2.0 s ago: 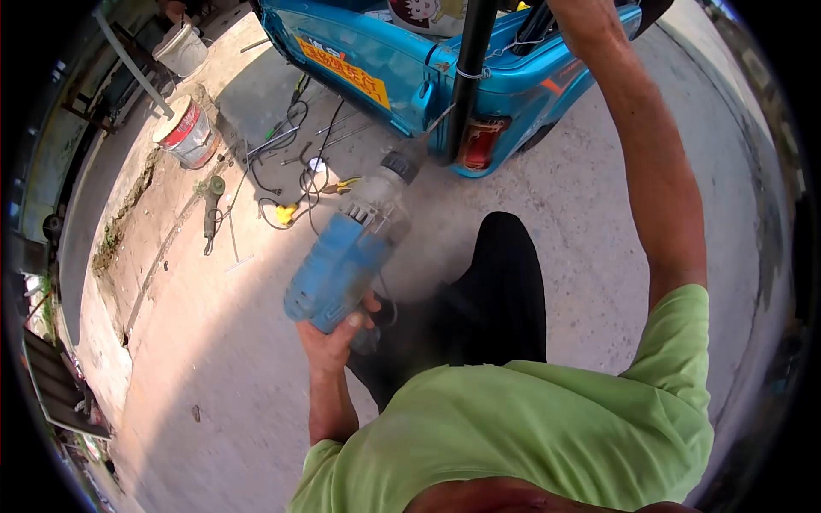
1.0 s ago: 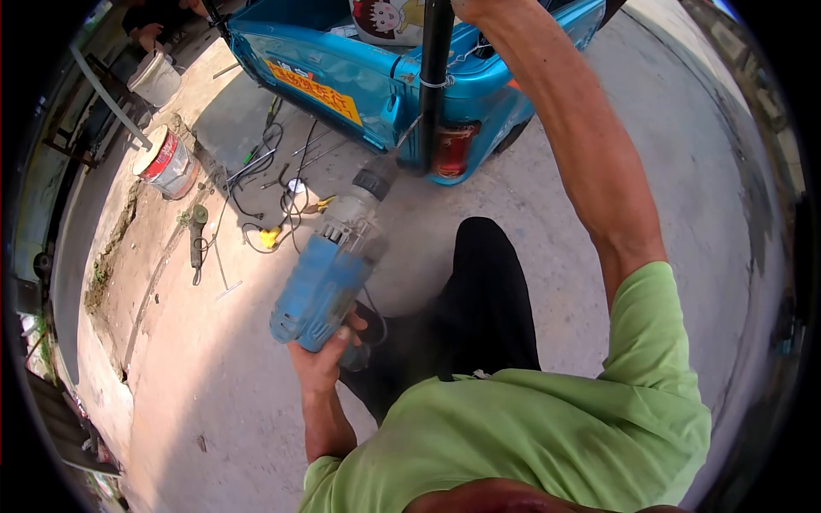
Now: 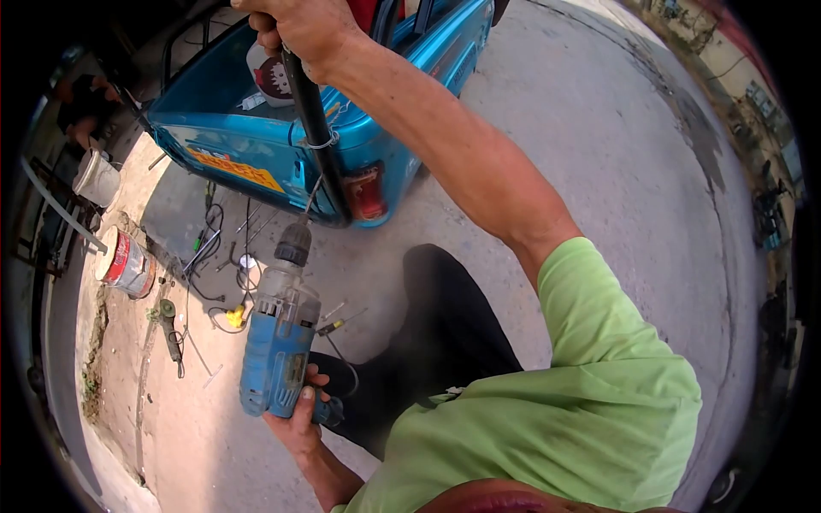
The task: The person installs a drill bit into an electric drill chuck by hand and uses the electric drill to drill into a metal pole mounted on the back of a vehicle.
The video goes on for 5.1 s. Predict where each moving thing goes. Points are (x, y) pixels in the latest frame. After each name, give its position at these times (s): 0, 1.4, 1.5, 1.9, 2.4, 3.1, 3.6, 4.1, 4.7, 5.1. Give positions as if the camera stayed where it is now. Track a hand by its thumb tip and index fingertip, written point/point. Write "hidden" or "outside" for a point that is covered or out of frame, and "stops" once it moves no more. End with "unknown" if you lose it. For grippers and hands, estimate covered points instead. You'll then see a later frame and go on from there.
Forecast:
metal drill bit: (313, 195) (311, 196) (311, 196) (312, 195) (314, 193) (304, 200) (307, 198) (303, 197) (298, 203) (302, 203)
right hand: outside/(255, 12) outside/(259, 14) outside/(260, 15) (239, 6)/(252, 22) (241, 11)/(253, 26) outside/(258, 5) outside/(258, 9) outside/(251, 13) outside/(254, 11) outside/(259, 10)

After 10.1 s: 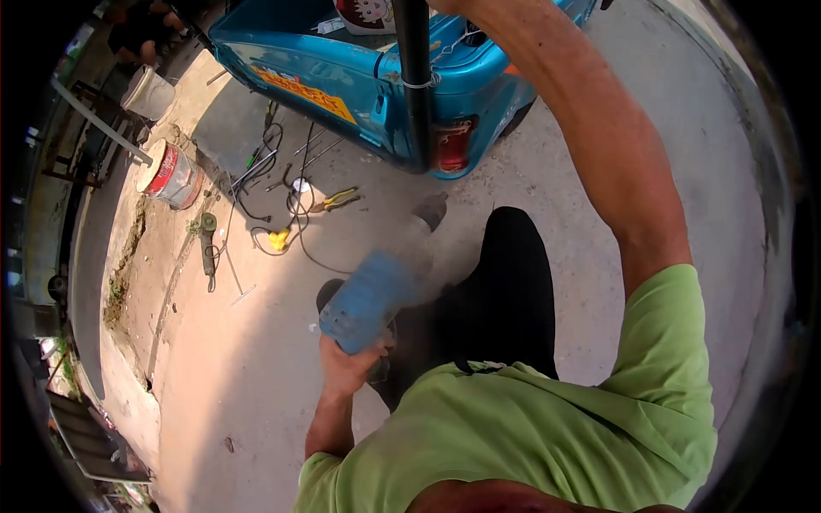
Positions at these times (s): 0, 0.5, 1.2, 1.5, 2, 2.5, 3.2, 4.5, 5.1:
blue and grey electric drill: (366, 285) (387, 286) (416, 303) (419, 310) (415, 293) (380, 296) (363, 305) (362, 301) (343, 291)
metal drill bit: hidden hidden (515, 147) (517, 157) (523, 178) (466, 191) (427, 175) (422, 157) (396, 136)

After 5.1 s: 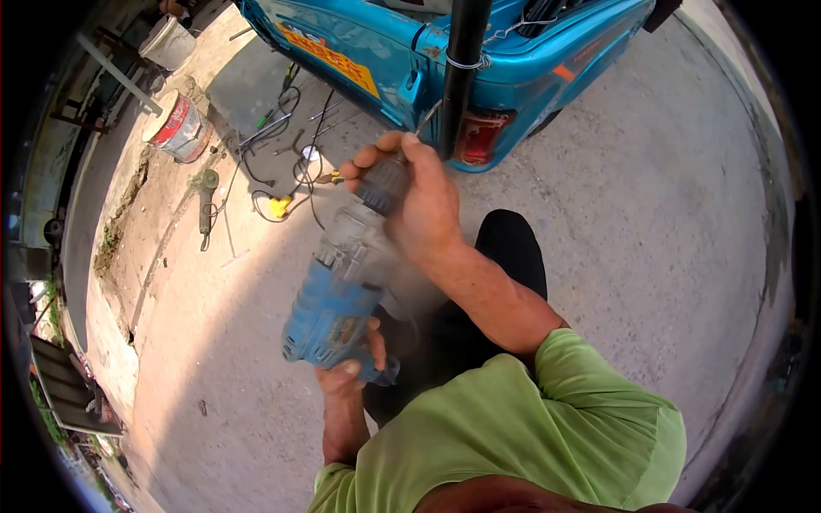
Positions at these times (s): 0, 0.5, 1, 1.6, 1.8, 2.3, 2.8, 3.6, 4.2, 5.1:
blue and grey electric drill: (340, 280) (341, 277) (341, 276) (337, 272) (332, 270) (339, 268) (337, 270) (349, 261) (409, 278) (396, 290)
left hand: (351, 362)/(362, 313) (349, 359)/(357, 306) (352, 364)/(351, 304) (345, 351)/(350, 310) (340, 349)/(345, 311) (341, 338)/(343, 307) (334, 330)/(340, 310) (342, 330)/(342, 292) (402, 295)/(409, 290) (400, 301)/(408, 298)

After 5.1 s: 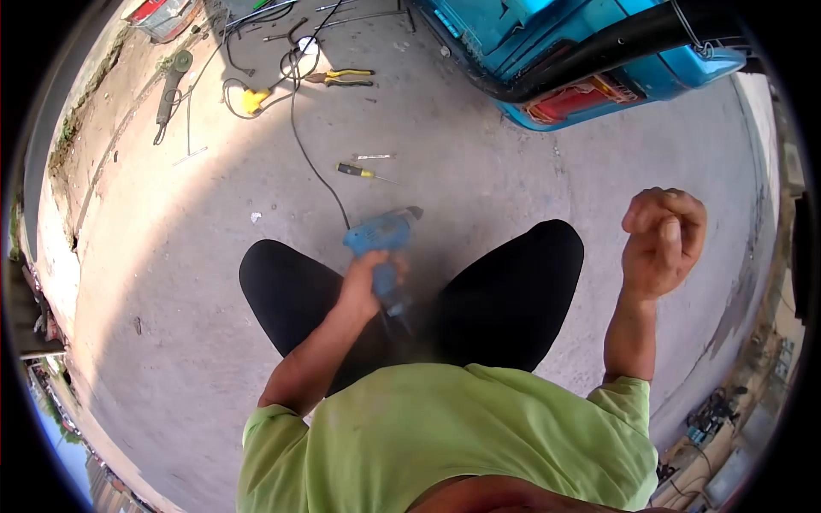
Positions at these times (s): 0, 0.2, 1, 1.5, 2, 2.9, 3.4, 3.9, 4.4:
blue and grey electric drill: (381, 236) (377, 238) (363, 264) (359, 229) (313, 260) (348, 280) (355, 281) (357, 276) (377, 261)
metal drill bit: hidden hidden hidden (473, 150) (517, 105) (559, 103) (580, 115) (595, 84) (622, 54)
left hand: (384, 252)/(392, 249) (381, 260)/(386, 252) (370, 295)/(373, 284) (354, 281)/(363, 259) (302, 362)/(327, 321) (345, 407)/(360, 314) (349, 409)/(365, 318) (357, 404)/(367, 310) (362, 393)/(360, 286)
right hand: (662, 228)/(667, 194) (496, 179)/(495, 179) (496, 111)/(500, 113) (475, 156)/(470, 153) (541, 86)/(515, 92) (584, 82)/(560, 88) (605, 95)/(571, 99) (578, 86)/(532, 83) (593, 57)/(557, 48)

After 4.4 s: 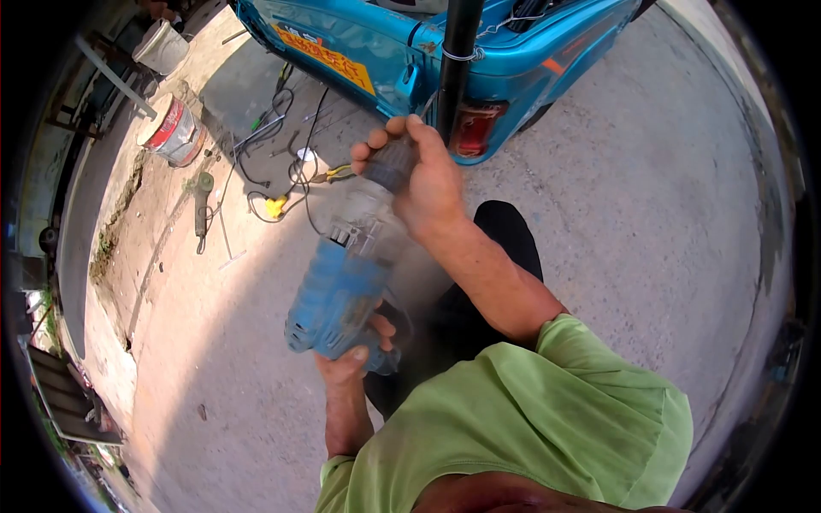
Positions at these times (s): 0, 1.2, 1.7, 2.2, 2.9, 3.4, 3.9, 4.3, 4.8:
blue and grey electric drill: (345, 259) (342, 256) (342, 256) (339, 256) (336, 251) (329, 248) stops
left hand: (361, 351)/(355, 291) (348, 348)/(345, 287) (347, 347)/(345, 288) (348, 347)/(345, 287) (335, 338)/(340, 290) (334, 335)/(337, 301) stops

